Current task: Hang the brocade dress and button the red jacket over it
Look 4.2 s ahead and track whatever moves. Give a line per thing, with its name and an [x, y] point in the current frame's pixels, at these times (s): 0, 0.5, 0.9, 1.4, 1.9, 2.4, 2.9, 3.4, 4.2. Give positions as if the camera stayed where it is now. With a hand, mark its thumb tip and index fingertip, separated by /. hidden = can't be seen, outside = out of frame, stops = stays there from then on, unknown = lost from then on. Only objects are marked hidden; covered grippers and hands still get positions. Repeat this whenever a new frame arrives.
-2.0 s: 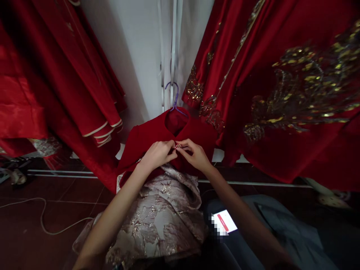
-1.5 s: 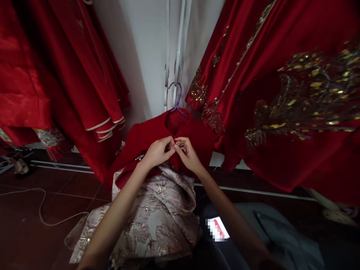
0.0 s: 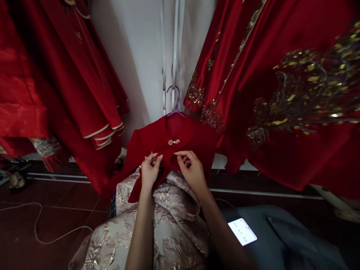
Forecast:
left hand: [164, 158]/[163, 157] [160, 159]/[156, 157] [155, 160]/[150, 157] [154, 159]/[152, 154] [154, 160]/[153, 158] [164, 186]/[163, 174] [164, 175]/[164, 173] [165, 182]/[162, 179] [160, 185]/[160, 181]
right hand: [177, 159]/[174, 156] [164, 168]/[168, 166] [161, 165]/[163, 163] [158, 157]/[158, 156] [158, 156]/[158, 156] [180, 175]/[178, 175] [184, 176]/[182, 165] [181, 169]/[184, 168] [161, 178]/[164, 178]

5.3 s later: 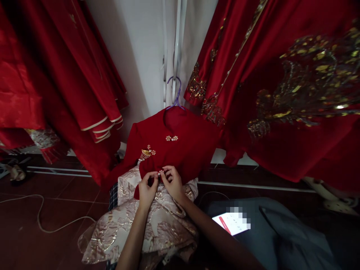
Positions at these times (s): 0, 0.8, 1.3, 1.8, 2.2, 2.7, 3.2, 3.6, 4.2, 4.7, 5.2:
red jacket with jeweled clasps: [170, 146] [171, 146] [170, 146] [171, 145] [171, 145] [171, 145] [172, 145] [175, 146] [181, 146] [177, 146] [158, 152]
left hand: [157, 177]/[157, 174] [159, 179]/[157, 175] [160, 179]/[158, 176] [153, 165]/[154, 163] [152, 152]/[154, 150] [152, 153]/[152, 150] [174, 144]/[174, 139] [176, 140]/[176, 140] [150, 128]/[150, 116] [144, 133]/[143, 118] [134, 133]/[134, 133]
right hand: [163, 175]/[163, 170] [166, 177]/[163, 172] [163, 178]/[164, 174] [166, 180]/[165, 176] [166, 180]/[165, 176] [166, 180]/[165, 176] [166, 180]/[167, 177] [168, 180]/[168, 177] [169, 133]/[182, 125] [170, 134]/[189, 128] [201, 125]/[207, 130]

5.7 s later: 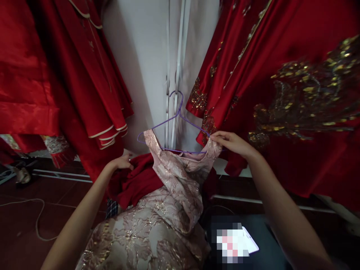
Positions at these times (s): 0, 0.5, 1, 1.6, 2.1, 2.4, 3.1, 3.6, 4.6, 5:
red jacket with jeweled clasps: [148, 170] [135, 180] stops
pink and gold brocade dress: [164, 213] [166, 211] [164, 214] [165, 208] [167, 209] [167, 211] [169, 209] [168, 206] stops
right hand: [212, 139]/[209, 141] [218, 134]/[216, 135] [217, 168]/[215, 169] [244, 142]/[242, 142] [231, 132]/[229, 132] [209, 133]/[206, 133] [216, 128]/[215, 129] stops

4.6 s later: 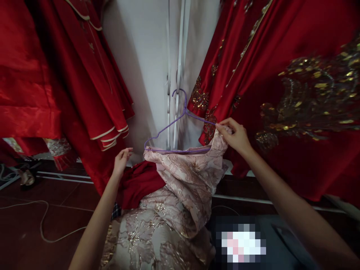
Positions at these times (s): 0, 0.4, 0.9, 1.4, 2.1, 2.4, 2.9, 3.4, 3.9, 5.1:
red jacket with jeweled clasps: [139, 184] [139, 184] [139, 184] [140, 184] [139, 172] [162, 168] [156, 165] [157, 155] [172, 149] [175, 154]
pink and gold brocade dress: [172, 210] [174, 207] [173, 208] [175, 209] [176, 212] [180, 217] [175, 223] stops
left hand: [128, 149]/[132, 149] [144, 150]/[145, 150] [143, 141]/[144, 140] [138, 175]/[141, 165] [140, 134]/[139, 136] [160, 122]/[160, 126] [156, 130]/[153, 135] [156, 132]/[154, 136] [159, 132]/[159, 136] [162, 141]/[161, 140]
right hand: [217, 127]/[220, 127] [218, 126]/[219, 128] [216, 127]/[218, 129] [215, 128]/[217, 130] [215, 128]/[216, 130] [211, 136]/[214, 139] [186, 144]/[189, 146] [177, 140]/[175, 132] [220, 127]/[215, 122] [239, 150]/[237, 144]

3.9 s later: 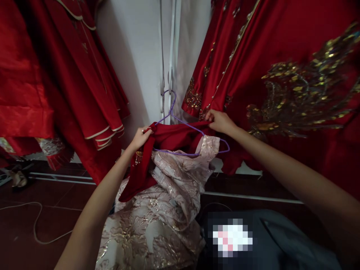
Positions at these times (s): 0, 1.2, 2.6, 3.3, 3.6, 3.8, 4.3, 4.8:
red jacket with jeweled clasps: [160, 146] [166, 151] [170, 150] [171, 152] [168, 149] [167, 149] [169, 154] [169, 154]
left hand: [152, 131]/[153, 136] [156, 140]/[155, 139] [154, 135]/[151, 140] [158, 138]/[156, 142] [150, 146]/[148, 142] [147, 145]/[144, 143] [172, 154]/[170, 151] [171, 156]/[168, 155]
right hand: [211, 126]/[206, 121] [227, 148]/[226, 142] [239, 146]/[241, 141] [163, 162]/[165, 165] [179, 156]/[190, 146] [183, 148]/[185, 143] [175, 152]/[176, 149] [175, 156]/[173, 152]

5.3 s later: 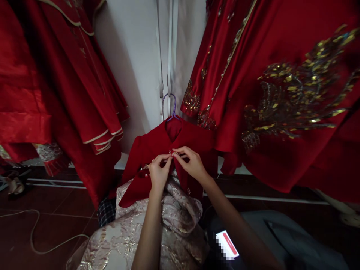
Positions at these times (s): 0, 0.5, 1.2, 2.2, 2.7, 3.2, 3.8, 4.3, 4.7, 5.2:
left hand: [171, 159]/[171, 157] [173, 159]/[173, 156] [170, 158]/[173, 154] [172, 149]/[173, 149] [173, 150]/[172, 150] [173, 151]/[174, 152] [172, 152]/[176, 152] [172, 150]/[166, 151] [159, 169]/[153, 161] [157, 167]/[152, 162]
right hand: [176, 156]/[173, 153] [177, 157]/[174, 149] [174, 156]/[171, 148] [176, 149]/[174, 143] [176, 150]/[174, 142] [176, 151]/[174, 142] [175, 153]/[169, 139] [175, 150]/[169, 135] [180, 169]/[184, 158] [197, 168]/[201, 163]

